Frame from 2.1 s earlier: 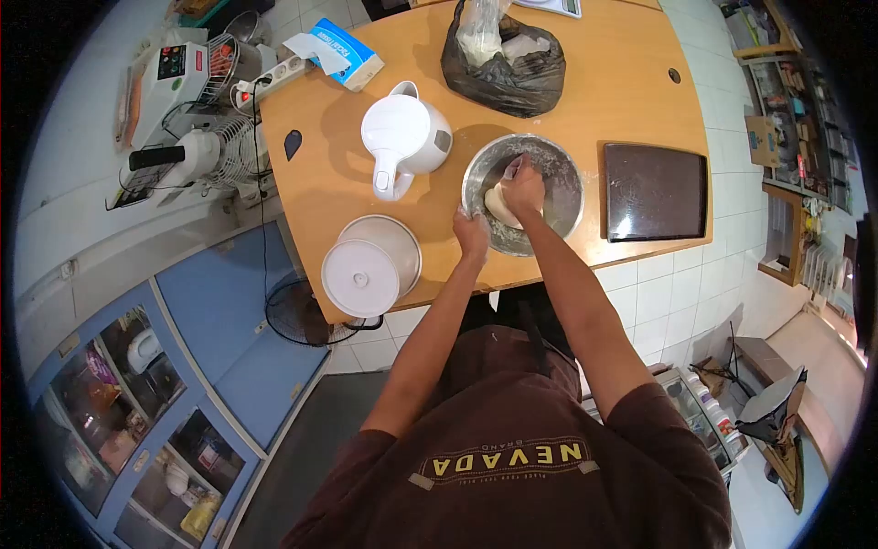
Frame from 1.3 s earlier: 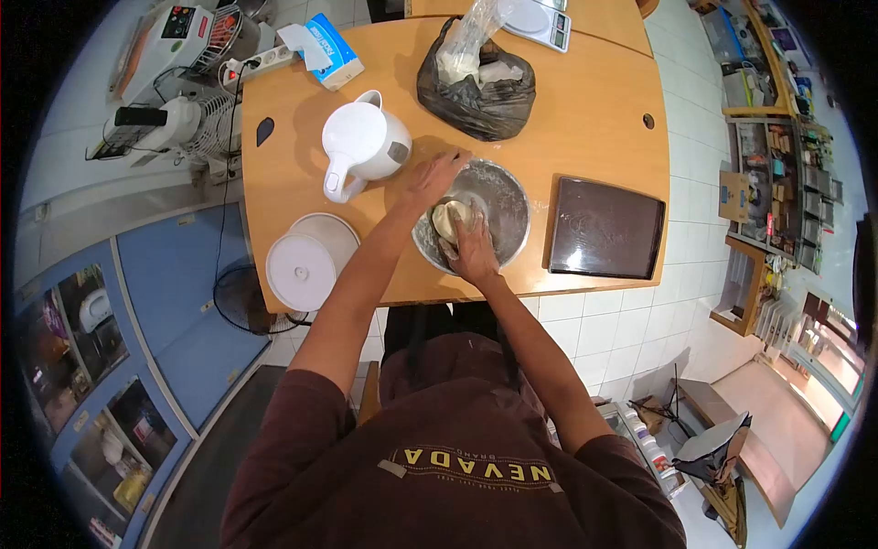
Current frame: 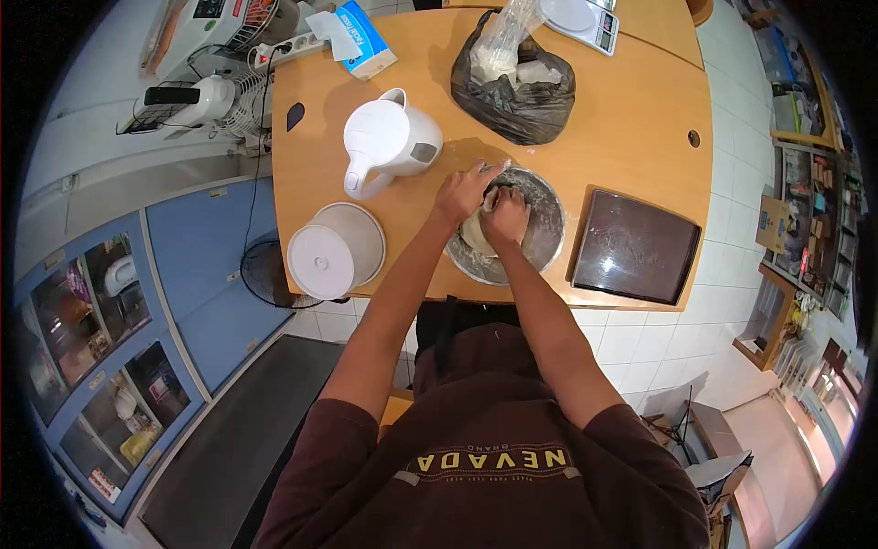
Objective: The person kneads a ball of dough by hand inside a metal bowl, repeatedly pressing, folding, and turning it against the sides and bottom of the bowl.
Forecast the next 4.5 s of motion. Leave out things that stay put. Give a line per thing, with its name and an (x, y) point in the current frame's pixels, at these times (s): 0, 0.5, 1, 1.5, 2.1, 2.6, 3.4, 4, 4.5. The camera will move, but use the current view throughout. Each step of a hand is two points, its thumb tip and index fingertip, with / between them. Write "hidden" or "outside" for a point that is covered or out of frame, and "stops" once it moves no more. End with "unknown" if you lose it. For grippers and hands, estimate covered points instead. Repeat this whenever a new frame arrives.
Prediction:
pale dough ball: (481, 231) (490, 234) (487, 230) (494, 249) (486, 237) (488, 238) (490, 250) (489, 234) (484, 264)
metal mixing bowl: (503, 225) (506, 227) (504, 224) (504, 229) (508, 234) (508, 235) (510, 240) stops
left hand: (477, 190)/(503, 162) (479, 189)/(492, 154) (464, 255)/(455, 230) (456, 255)/(449, 226) (463, 258)/(455, 231) (462, 259)/(457, 232) (466, 260)/(466, 243) (464, 258)/(463, 235) (462, 254)/(458, 232)
right hand: (492, 193)/(500, 194) (495, 246)/(497, 220) (485, 249)/(494, 224) (508, 270)/(511, 250) (492, 246)/(498, 216) (499, 245)/(500, 223) (464, 271)/(490, 243) (483, 235)/(493, 212) (489, 262)/(500, 243)

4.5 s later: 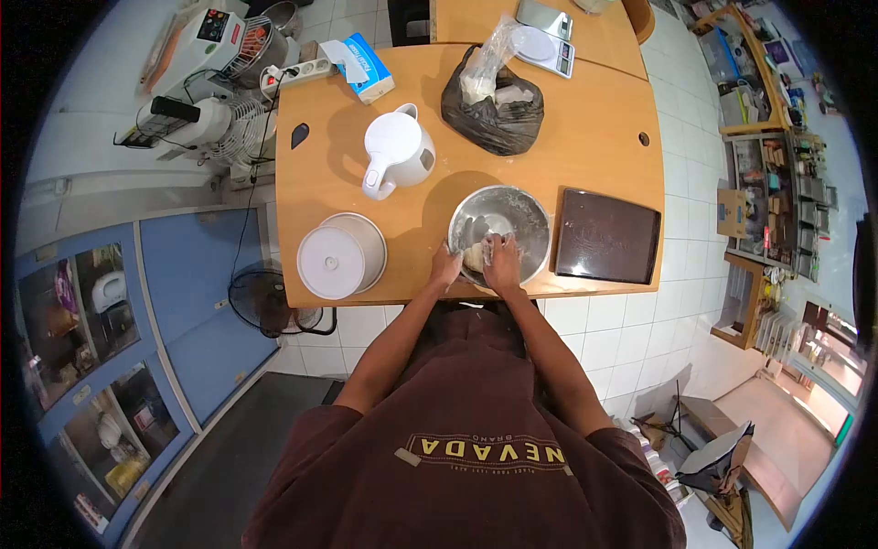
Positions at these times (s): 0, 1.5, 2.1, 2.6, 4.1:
pale dough ball: (480, 257) (494, 254) (490, 245) (488, 240) (485, 239)
right hand: (484, 254)/(492, 237) (493, 261)/(514, 243) (473, 237)/(484, 217) (498, 198)/(502, 208) (476, 223)/(484, 215)

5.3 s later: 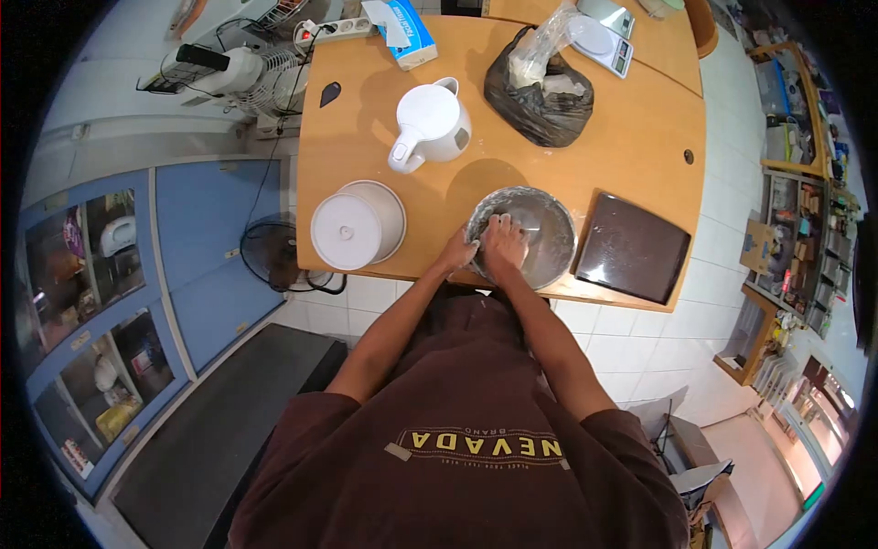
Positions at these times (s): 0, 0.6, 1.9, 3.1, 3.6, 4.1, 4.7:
pale dough ball: (505, 246) (513, 237) (515, 229) (517, 230) (514, 239) (508, 245) (512, 227)
right hand: (489, 232)/(497, 220) (528, 217)/(534, 209) (513, 216)/(527, 201) (497, 225)/(524, 207) (518, 234)/(539, 213) (491, 255)/(508, 225) (501, 226)/(523, 196)

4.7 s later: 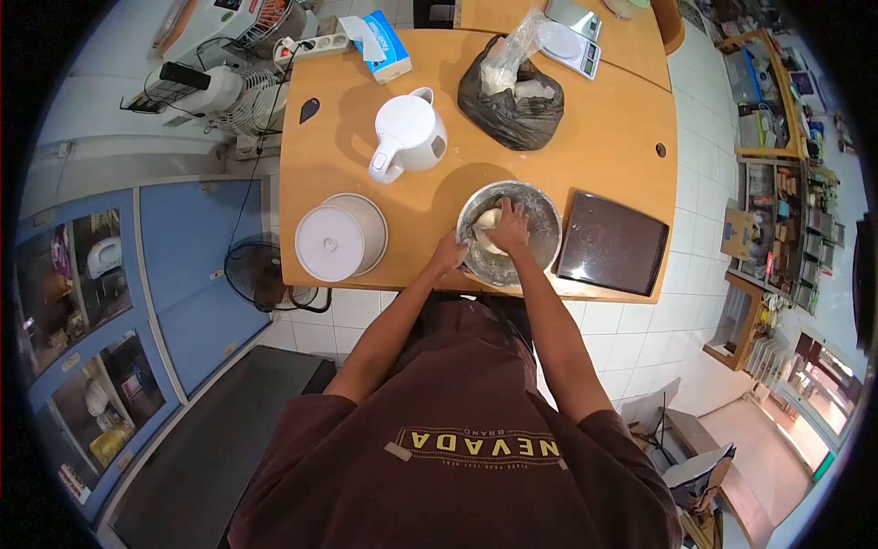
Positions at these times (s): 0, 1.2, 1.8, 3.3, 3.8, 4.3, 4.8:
pale dough ball: (491, 231) (494, 235) (505, 246) (501, 230) (486, 229) (487, 238) (494, 246)
right hand: (480, 230)/(501, 199) (477, 251)/(496, 217) (491, 225)/(504, 206) (476, 246)/(488, 211) (481, 224)/(503, 201) (485, 243)/(490, 211) (482, 266)/(483, 227)

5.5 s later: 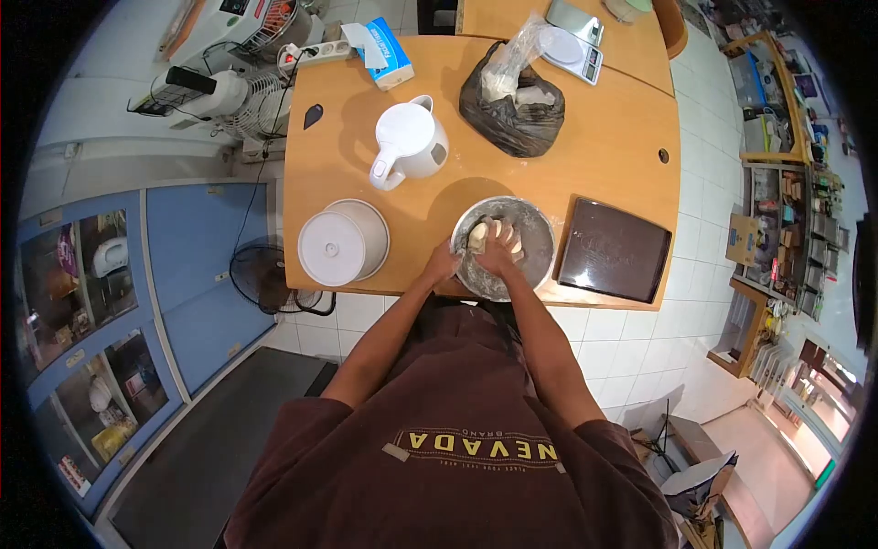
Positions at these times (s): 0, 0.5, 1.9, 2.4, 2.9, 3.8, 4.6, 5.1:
pale dough ball: (491, 239) (496, 241) (489, 252) (494, 230) (497, 247) (497, 247) (495, 258) (493, 242)
right hand: (471, 254)/(487, 217) (491, 243)/(504, 222) (471, 278)/(472, 241) (478, 248)/(491, 210) (491, 253)/(509, 220) (486, 240)/(489, 223) (485, 270)/(490, 241) (469, 252)/(479, 221)

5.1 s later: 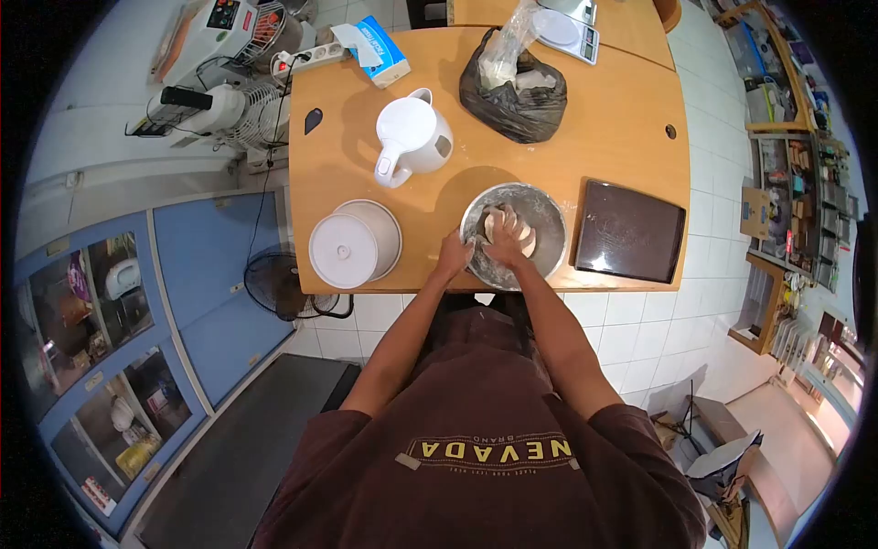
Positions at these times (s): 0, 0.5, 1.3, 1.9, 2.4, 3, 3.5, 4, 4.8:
pale dough ball: (506, 232) (503, 224) (501, 236) (498, 226) (497, 249) (498, 231) (497, 237) (500, 252) (505, 228)
right hand: (482, 243)/(490, 211) (506, 224)/(515, 204) (486, 248)/(508, 214) (488, 227)/(511, 199) (491, 261)/(500, 228) (472, 230)/(488, 206) (488, 245)/(505, 216) (473, 263)/(490, 233) (495, 231)/(498, 202)

